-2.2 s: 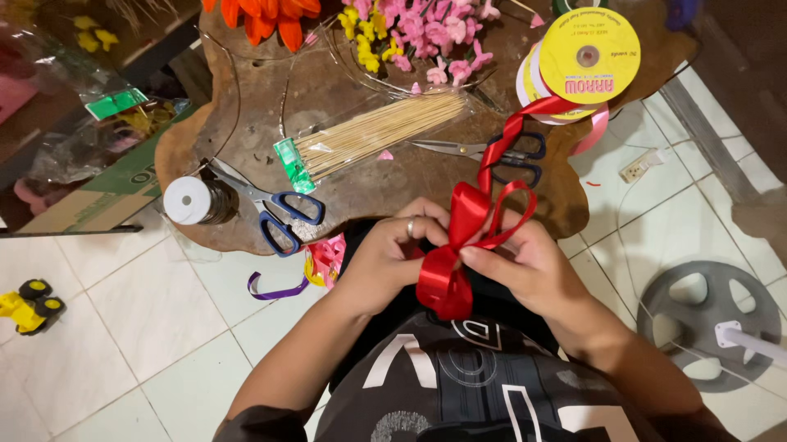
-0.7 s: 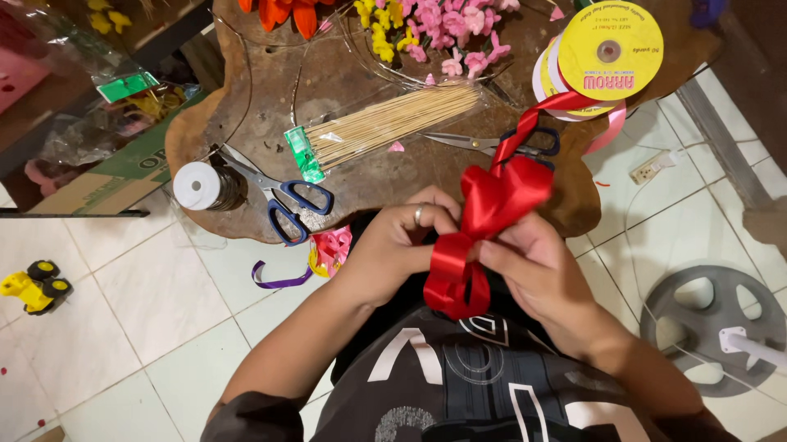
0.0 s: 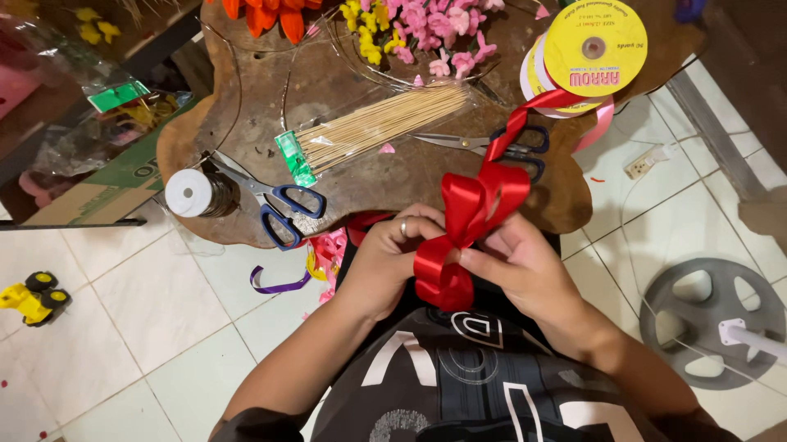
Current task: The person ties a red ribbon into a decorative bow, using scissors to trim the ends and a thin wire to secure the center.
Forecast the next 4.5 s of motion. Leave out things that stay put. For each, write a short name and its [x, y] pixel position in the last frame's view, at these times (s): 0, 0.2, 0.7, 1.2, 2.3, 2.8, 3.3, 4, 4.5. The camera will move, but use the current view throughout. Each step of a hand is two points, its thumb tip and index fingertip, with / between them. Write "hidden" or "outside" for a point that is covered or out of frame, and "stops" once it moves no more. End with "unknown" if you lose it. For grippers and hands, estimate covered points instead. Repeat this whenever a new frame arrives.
red ribbon bow: [457, 239] [457, 239] [457, 247] [432, 228] [456, 268] [399, 203] [346, 287] [287, 293] [204, 360]
left hand: [455, 256]/[451, 249] [451, 255]/[449, 247] [457, 262]/[452, 256] [434, 231]/[433, 226] [425, 296]/[423, 257] [373, 208]/[410, 185] [346, 303]/[349, 278] [229, 329]/[271, 310] [191, 384]/[199, 375]
right hand: [457, 261]/[461, 208] [463, 260]/[458, 219] [465, 251]/[458, 223] [465, 238]/[456, 225] [553, 290]/[552, 237] [578, 300]/[583, 279] [571, 323]/[560, 304] [638, 198]/[637, 214] [640, 200]/[624, 191]

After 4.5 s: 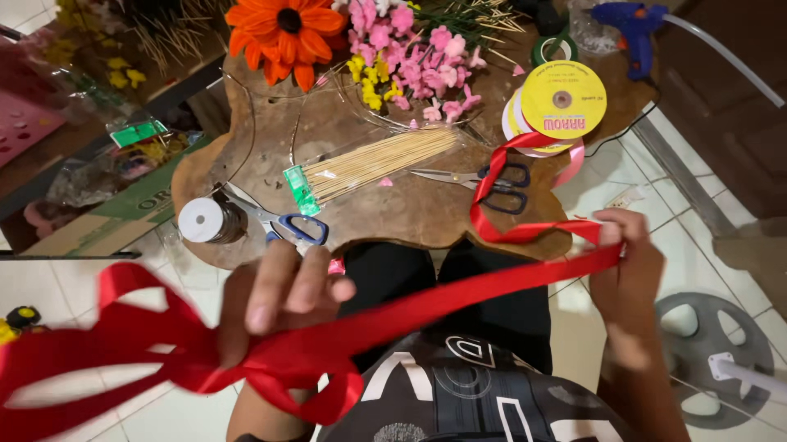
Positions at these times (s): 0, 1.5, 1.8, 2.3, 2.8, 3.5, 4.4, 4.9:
red ribbon bow: [228, 359] [485, 287] [501, 285] [503, 284] [503, 278] [504, 279] [486, 280] [485, 281]
left hand: [226, 368]/[234, 359] [489, 281]/[498, 264] [505, 290]/[509, 272] [509, 287]/[501, 280] [504, 284]/[493, 283] [508, 281]/[501, 279] [484, 282]/[486, 278] [486, 283]/[485, 279]
right hand: [611, 225]/[598, 219] [543, 295]/[550, 247] [525, 302]/[539, 251] [512, 289]/[510, 277] [512, 277]/[516, 269] [511, 278]/[519, 268] [497, 280]/[498, 271] [496, 283]/[501, 269]

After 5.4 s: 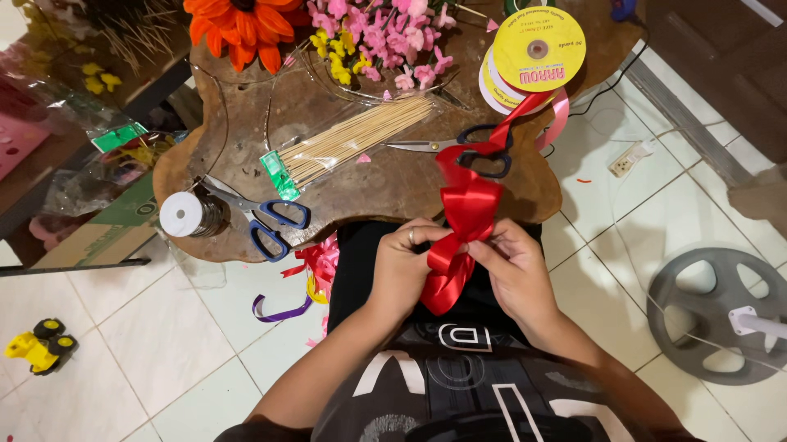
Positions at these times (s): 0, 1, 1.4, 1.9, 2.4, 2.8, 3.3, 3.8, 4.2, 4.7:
red ribbon bow: [457, 244] [448, 253] [447, 263] [449, 261] [443, 247] [420, 222] [383, 217] [397, 251] [360, 278] [368, 251]
left hand: [459, 243]/[457, 235] [453, 254]/[447, 256] [448, 271]/[445, 266] [460, 273]/[455, 267] [447, 258]/[444, 244] [438, 215]/[429, 225] [385, 200]/[408, 189] [397, 242]/[406, 230] [359, 272]/[362, 267] [376, 253]/[369, 255]
right hand: [470, 246]/[474, 239] [455, 254]/[461, 246] [455, 271]/[449, 252] [463, 262]/[459, 246] [459, 247]/[452, 223] [404, 296]/[395, 259] [532, 251]/[532, 209] [558, 229]/[556, 196] [484, 177]/[476, 146] [462, 221]/[458, 206]

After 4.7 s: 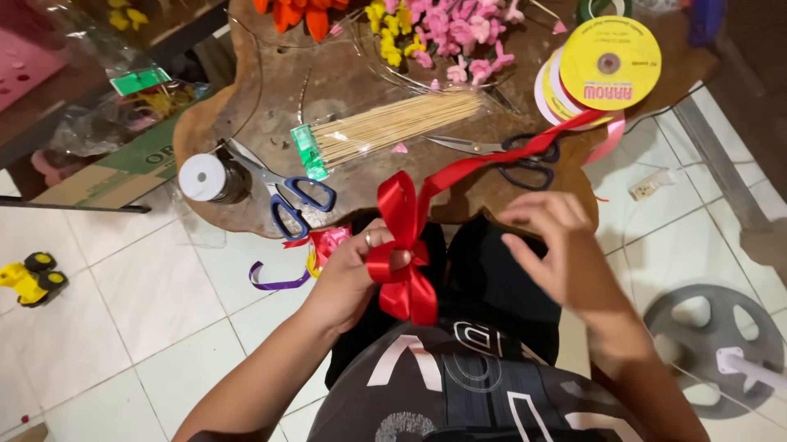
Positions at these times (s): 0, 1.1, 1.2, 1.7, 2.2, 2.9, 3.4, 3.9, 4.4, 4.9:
red ribbon bow: [403, 254] [429, 261] [430, 262] [443, 259] [458, 259] [438, 236] [431, 223] [431, 240] [439, 226] [479, 231]
thin wire: [398, 76] [398, 76] [398, 76] [398, 76] [398, 76] [398, 76] [397, 65] outside [480, 241] [498, 249]
left hand: [413, 258]/[402, 258] [427, 266]/[424, 264] [433, 266]/[427, 266] [445, 266]/[437, 266] [456, 267]/[450, 263] [443, 246]/[427, 244] [435, 229]/[422, 226] [434, 242]/[436, 230] [447, 233]/[433, 227] [465, 241]/[468, 232]
right hand: [505, 238]/[504, 222] [444, 262]/[441, 252] [445, 263]/[443, 253] [450, 262]/[456, 251] [474, 263]/[479, 246] [451, 113]/[450, 101] [414, 79]/[416, 79] outside [523, 246]/[511, 241] [523, 251]/[518, 245]

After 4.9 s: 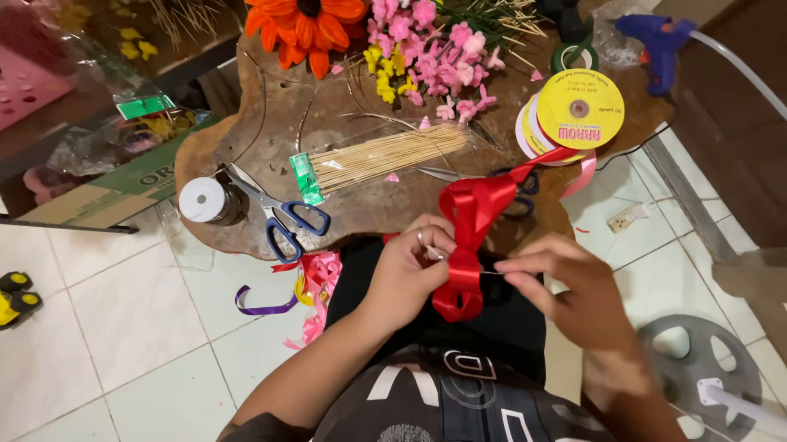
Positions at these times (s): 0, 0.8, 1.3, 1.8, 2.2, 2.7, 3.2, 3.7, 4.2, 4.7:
red ribbon bow: [465, 255] [478, 266] [474, 267] [470, 263] [466, 263] [458, 271] [472, 301] [468, 289] [457, 271] [460, 281]
thin wire: [482, 271] [454, 259] [440, 251] [438, 248] [441, 246] [440, 254] [442, 272] [481, 303] [476, 290] [473, 289]
left hand: [452, 265]/[454, 256] [470, 268]/[469, 263] [468, 266]/[462, 257] [460, 261]/[456, 254] [463, 257]/[460, 251] [471, 280]/[460, 276] [464, 303]/[457, 297] [478, 301]/[471, 299] [467, 279]/[456, 279] [465, 286]/[458, 283]
right hand: [505, 274]/[500, 268] [495, 269]/[492, 268] [493, 269]/[497, 255] [491, 264]/[490, 258] [483, 263]/[487, 254] [484, 284]/[471, 272] [440, 269]/[422, 228] [461, 285]/[440, 278] [465, 270]/[467, 251] [468, 302]/[465, 265]

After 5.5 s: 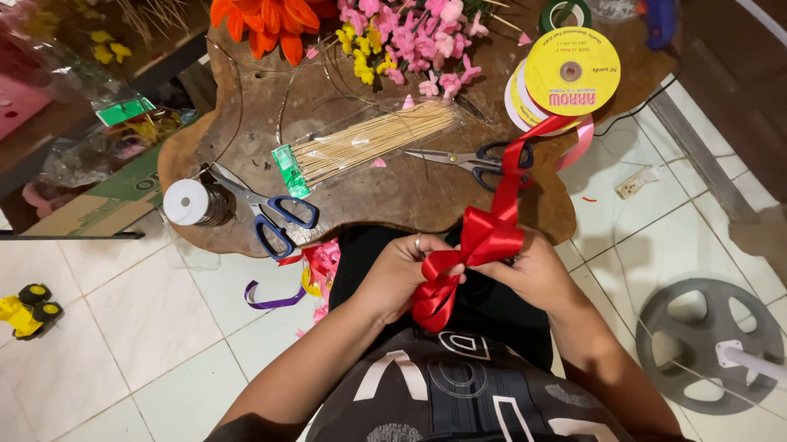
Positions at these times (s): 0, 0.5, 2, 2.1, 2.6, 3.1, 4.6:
red ribbon bow: [460, 259] [465, 255] [468, 242] [474, 239] [483, 223] [484, 242] [474, 226]
left hand: [471, 270]/[463, 262] [468, 269]/[458, 245] [436, 231]/[447, 228] [413, 216]/[427, 205] [469, 236]/[459, 237] [451, 234]/[474, 223] [474, 228]/[467, 228]
right hand: [469, 262]/[469, 250] [468, 263]/[471, 240] [469, 249]/[471, 232] [474, 245]/[474, 230] [473, 235]/[470, 228] [491, 248]/[495, 249] [491, 222]/[484, 221]

